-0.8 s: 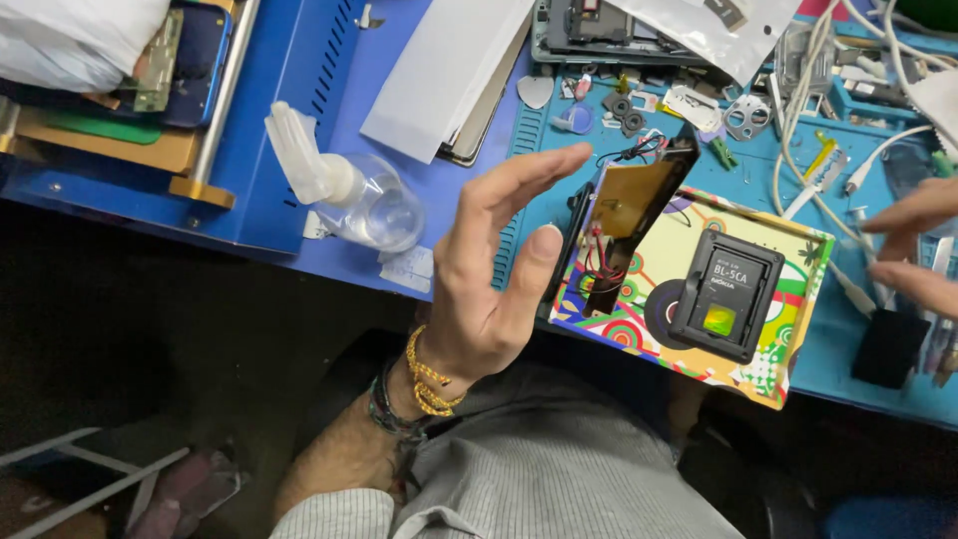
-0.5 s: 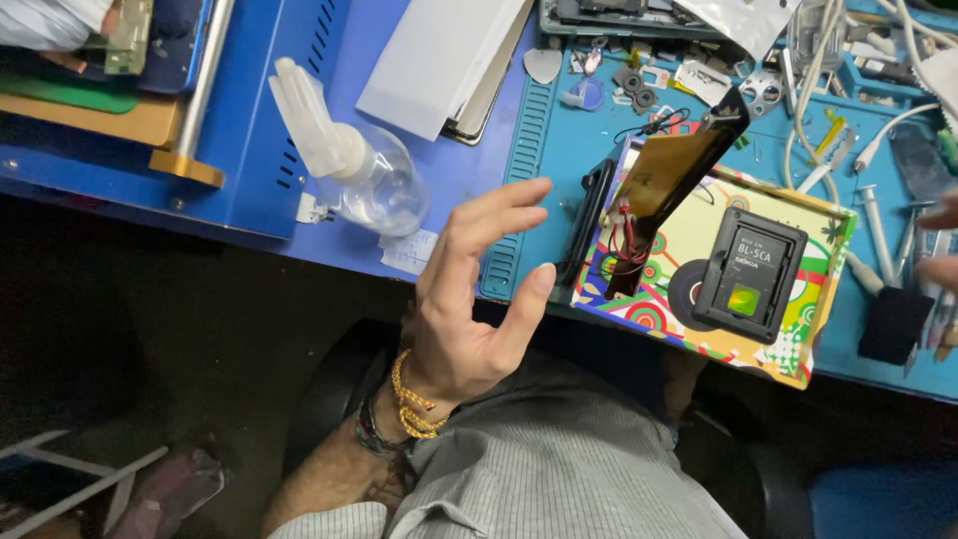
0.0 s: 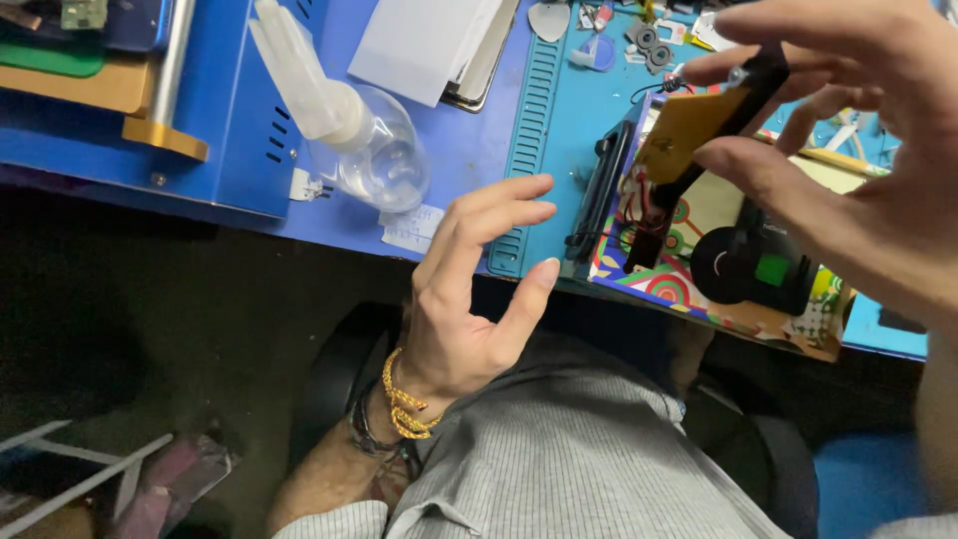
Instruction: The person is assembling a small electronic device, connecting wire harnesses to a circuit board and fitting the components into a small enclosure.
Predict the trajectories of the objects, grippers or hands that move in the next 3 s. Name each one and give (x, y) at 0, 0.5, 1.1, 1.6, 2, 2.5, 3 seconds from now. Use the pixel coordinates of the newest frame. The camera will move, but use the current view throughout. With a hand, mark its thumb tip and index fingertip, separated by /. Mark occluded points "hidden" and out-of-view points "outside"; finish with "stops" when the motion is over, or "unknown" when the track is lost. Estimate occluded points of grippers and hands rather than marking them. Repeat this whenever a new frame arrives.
circuit board with black panel: (707, 132) (788, 246) (756, 246) (773, 133) stops
thin black wire lead: hidden hidden hidden (690, 266) (678, 259) (679, 246) (664, 260)
left hand: (548, 258)/(544, 212) (563, 247)/(579, 213) (591, 243)/(613, 234) (694, 330)/(696, 320) (664, 306)/(675, 312) (690, 280)/(699, 266) (662, 285)/(635, 265)
right hand: (707, 146)/(746, 16) (855, 298)/(885, 269) (775, 362)/(816, 327) unknown

